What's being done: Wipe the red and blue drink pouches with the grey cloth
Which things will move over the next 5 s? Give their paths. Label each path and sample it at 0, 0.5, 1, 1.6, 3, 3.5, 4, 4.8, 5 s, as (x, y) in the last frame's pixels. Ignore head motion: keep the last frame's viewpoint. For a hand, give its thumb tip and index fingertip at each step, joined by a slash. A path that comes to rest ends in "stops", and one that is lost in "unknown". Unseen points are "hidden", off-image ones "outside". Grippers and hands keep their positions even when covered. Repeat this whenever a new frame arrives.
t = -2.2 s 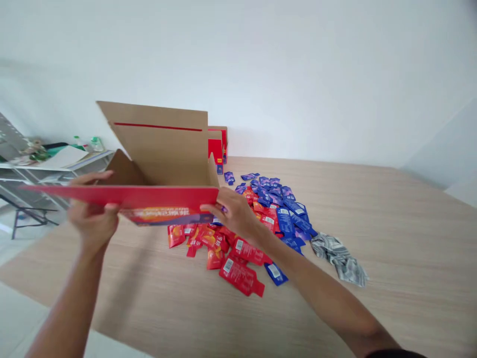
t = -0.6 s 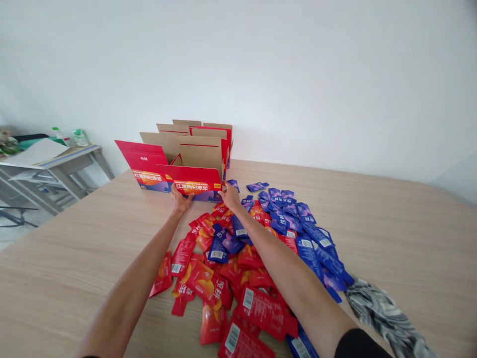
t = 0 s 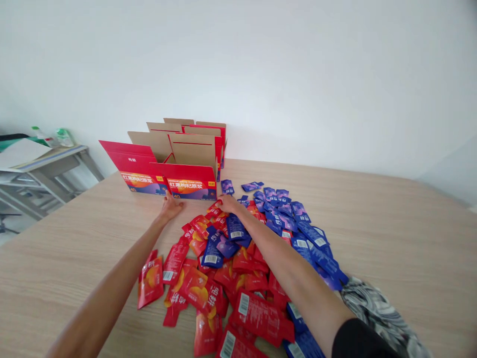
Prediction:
grey patterned cloth: (382, 314) (382, 314) (382, 314) (382, 314) (364, 301) (370, 303) outside outside outside
red drink pouch: (151, 279) (151, 279) (155, 276) (154, 292) (172, 279) outside outside outside outside
blue drink pouch: (302, 346) (302, 346) (305, 346) (290, 307) (319, 320) stops
red drink pouch: (240, 347) (240, 347) (240, 347) (246, 303) (253, 300) stops
left hand: (187, 202)/(171, 190) (161, 249)/(157, 233) (173, 292)/(162, 259) (244, 305)/(226, 274) (181, 279)/(158, 258) (180, 318)/(187, 309) outside outside outside
right hand: (215, 204)/(216, 199) (241, 225)/(237, 220) (324, 350)/(312, 313) (284, 327)/(277, 287) (359, 305)/(360, 289) (368, 308)/(364, 291) outside/(406, 319) outside outside

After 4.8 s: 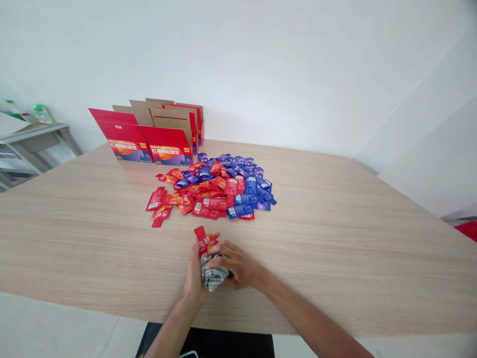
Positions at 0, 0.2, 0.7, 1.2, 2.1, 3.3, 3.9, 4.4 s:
grey patterned cloth: (214, 272) (216, 246) (218, 261) (220, 243) (229, 235) (231, 240) (257, 228) (225, 252)
red drink pouch: (205, 250) (217, 267) (205, 250) (219, 264) (225, 251) (222, 247) (230, 249) (222, 246)
left hand: (199, 238)/(215, 234) (203, 246)/(218, 239) (192, 238)/(209, 230) (206, 241)/(218, 237) (219, 227)/(229, 227) (215, 231)/(227, 233) (217, 237)/(228, 232) (211, 235)/(225, 234)
right hand: (214, 283)/(206, 268) (216, 257)/(210, 243) (217, 273)/(211, 259) (218, 253)/(215, 238) (226, 245)/(221, 232) (230, 249)/(224, 239) (260, 218)/(256, 211) (222, 261)/(216, 251)

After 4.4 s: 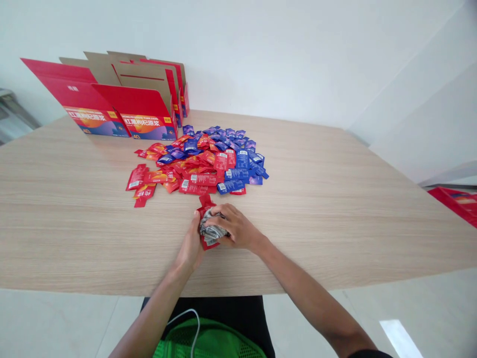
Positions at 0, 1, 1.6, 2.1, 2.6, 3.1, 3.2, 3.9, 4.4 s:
grey patterned cloth: (213, 228) (211, 241) (226, 212) (230, 209) (242, 201) (247, 197) (246, 198) (249, 198) (236, 205)
red drink pouch: (207, 223) (201, 222) (147, 223) (69, 214) (62, 216) stops
blue drink pouch: (230, 186) (230, 186) (230, 186) (230, 186) (230, 186) (230, 186) (233, 184) (233, 185) (225, 218)
left hand: (199, 212)/(214, 210) (197, 211)/(213, 214) (152, 226)/(149, 214) (86, 210)/(86, 203) (202, 197)/(206, 186) (220, 192)/(222, 178) (224, 194)/(230, 183) (230, 193)/(236, 188) (219, 210)/(226, 208)
right hand: (211, 237)/(204, 227) (208, 249)/(203, 241) (224, 218)/(218, 207) (228, 214)/(222, 203) (239, 202)/(235, 191) (246, 200)/(240, 188) (245, 200)/(240, 188) (247, 199)/(243, 188) (232, 209)/(228, 197)

